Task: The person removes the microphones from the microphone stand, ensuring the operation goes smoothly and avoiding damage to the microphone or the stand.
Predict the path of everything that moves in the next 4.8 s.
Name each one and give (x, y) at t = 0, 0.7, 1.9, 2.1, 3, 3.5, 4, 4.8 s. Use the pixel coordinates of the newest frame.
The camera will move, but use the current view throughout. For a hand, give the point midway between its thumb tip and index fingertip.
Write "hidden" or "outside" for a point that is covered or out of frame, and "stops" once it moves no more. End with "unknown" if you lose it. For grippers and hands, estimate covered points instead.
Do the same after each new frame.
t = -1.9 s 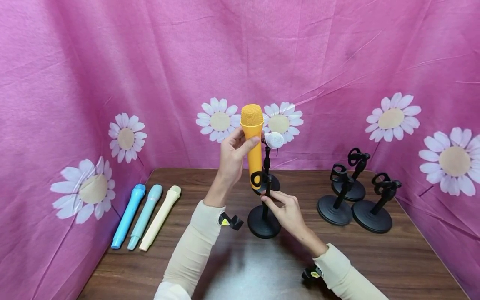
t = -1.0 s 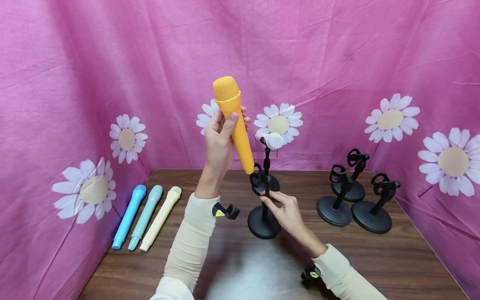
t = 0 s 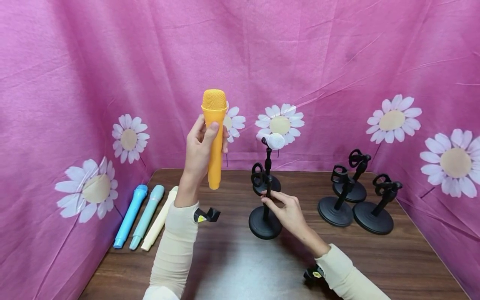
orange microphone: (215, 141) (201, 165) (184, 207) (183, 210) (178, 210) (179, 209) (177, 212) (173, 219)
left hand: (224, 121) (211, 150) (194, 190) (193, 194) (183, 207) (182, 206) (199, 190) (266, 170)

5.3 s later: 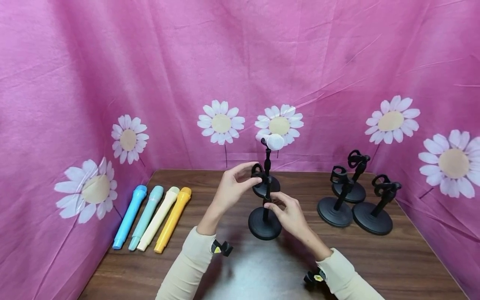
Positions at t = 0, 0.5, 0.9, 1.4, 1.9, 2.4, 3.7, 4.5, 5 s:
left hand: (266, 172) (265, 172) (265, 172) (265, 172) (265, 172) (264, 172) (264, 173) (263, 185) (263, 186)

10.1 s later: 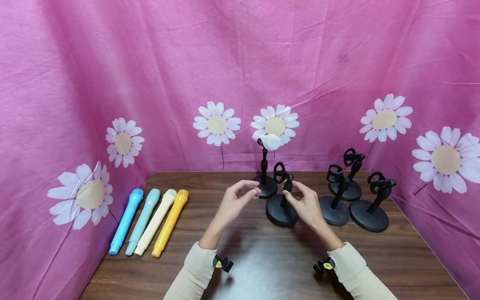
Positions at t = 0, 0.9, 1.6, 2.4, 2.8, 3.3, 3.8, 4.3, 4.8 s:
black microphone stand: (284, 198) (298, 179) (308, 170) (312, 169) stops
black microphone stand: (264, 168) (264, 168) (264, 168) (264, 168) (264, 168) (264, 169) (263, 174) (264, 180) (265, 187)
white microphone: (268, 141) (268, 141) (268, 141) (268, 141) (267, 140) (268, 141) (263, 145) (261, 151) (262, 156)
left hand: (263, 189) (260, 159) (262, 141) (269, 140) (271, 140) (272, 141) (271, 146) (272, 153) (275, 157)
right hand: (292, 188) (306, 169) (315, 161) unknown

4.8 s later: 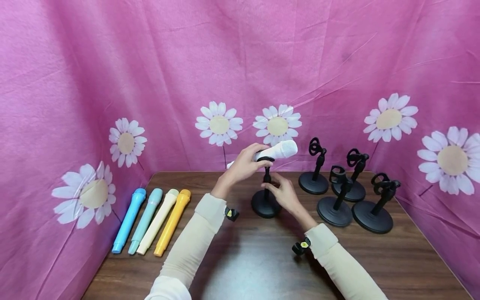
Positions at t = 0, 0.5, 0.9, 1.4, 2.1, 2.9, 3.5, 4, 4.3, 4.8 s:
black microphone stand: (267, 187) (265, 195) (260, 205) stops
white microphone: (263, 156) (259, 165) (255, 172) (255, 174) (255, 174) (248, 180) stops
left hand: (277, 157) (274, 166) (271, 173) (269, 176) (265, 175) (257, 179) (255, 180) (252, 172) (255, 169) (257, 168)
right hand: (267, 182) (265, 190) (261, 199) (261, 201) (261, 201) stops

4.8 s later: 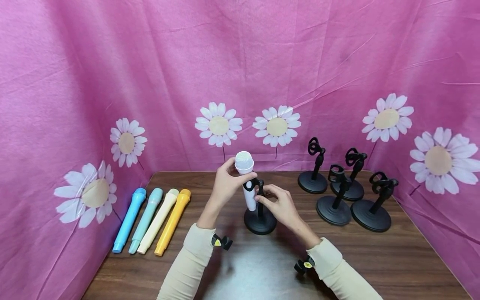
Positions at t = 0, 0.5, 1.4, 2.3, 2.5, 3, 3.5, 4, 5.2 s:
white microphone: (248, 180) (248, 179) (247, 179) (243, 159) (242, 153) (221, 141) (212, 150) (204, 162) (196, 190)
left hand: (257, 168) (257, 166) (256, 165) (252, 138) (249, 130) (227, 117) (219, 123) (214, 137) (209, 170)

